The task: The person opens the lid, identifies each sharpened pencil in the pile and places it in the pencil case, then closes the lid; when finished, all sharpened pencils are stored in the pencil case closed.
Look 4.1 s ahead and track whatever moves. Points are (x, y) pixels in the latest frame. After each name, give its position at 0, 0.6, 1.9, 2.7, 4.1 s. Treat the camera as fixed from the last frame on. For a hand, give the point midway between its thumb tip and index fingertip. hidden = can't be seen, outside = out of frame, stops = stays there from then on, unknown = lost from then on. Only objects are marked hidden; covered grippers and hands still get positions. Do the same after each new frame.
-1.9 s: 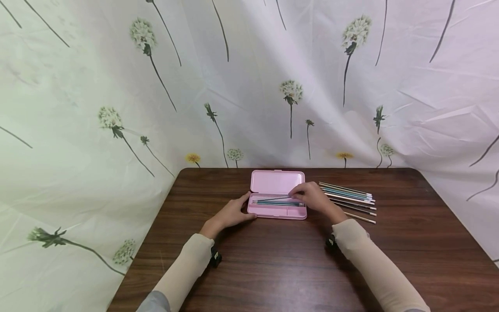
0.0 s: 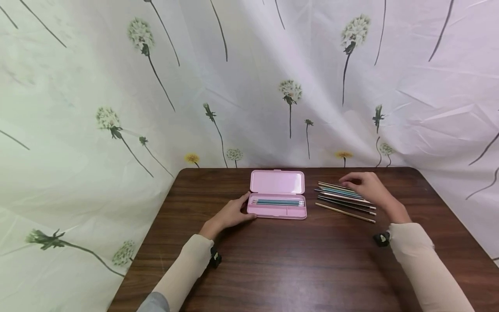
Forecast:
yellow sharpened pencil: (347, 198) (347, 198) (346, 198) (346, 198) (302, 182)
right hand: (332, 182) (352, 193) (354, 202) (355, 204) (313, 184)

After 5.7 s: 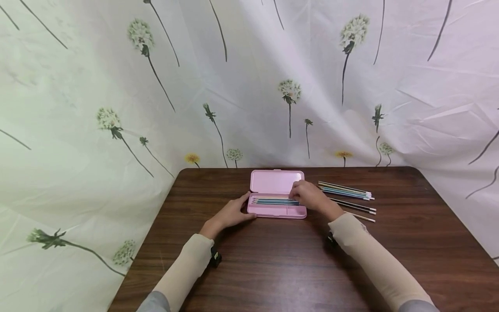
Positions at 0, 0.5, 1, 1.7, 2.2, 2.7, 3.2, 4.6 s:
right hand: (281, 198) (282, 197) (300, 184) (337, 182) (352, 189) (352, 194) (352, 195) (347, 192)

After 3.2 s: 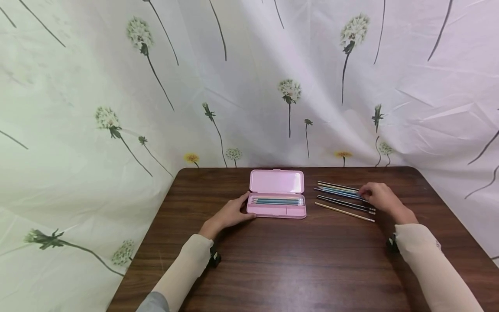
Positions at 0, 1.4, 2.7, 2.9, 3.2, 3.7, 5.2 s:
light blue sharpened pencil: (345, 193) (339, 190) (287, 181) (282, 184) (278, 189) (277, 195) (277, 196)
right hand: (351, 195) (347, 192) (294, 181) (289, 184) (282, 188) (277, 194) (284, 191)

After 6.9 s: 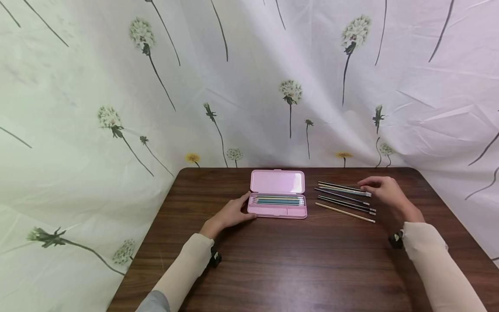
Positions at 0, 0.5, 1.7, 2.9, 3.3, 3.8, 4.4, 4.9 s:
teal sharpened pencil: (345, 191) (344, 190) (343, 191) (316, 175) (298, 178) (281, 189) (278, 194) (278, 195)
right hand: (349, 186) (350, 192) (350, 196) (324, 178) (309, 180) (292, 188) (283, 195) (281, 201)

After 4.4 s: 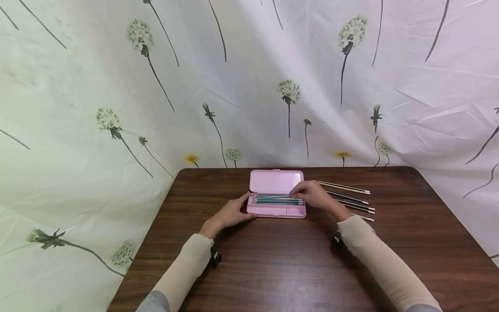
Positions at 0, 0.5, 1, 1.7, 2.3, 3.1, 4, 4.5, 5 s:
right hand: (282, 195) (281, 201) (280, 200) (277, 176) (271, 168) (268, 171) (257, 177) (256, 195) (257, 210)

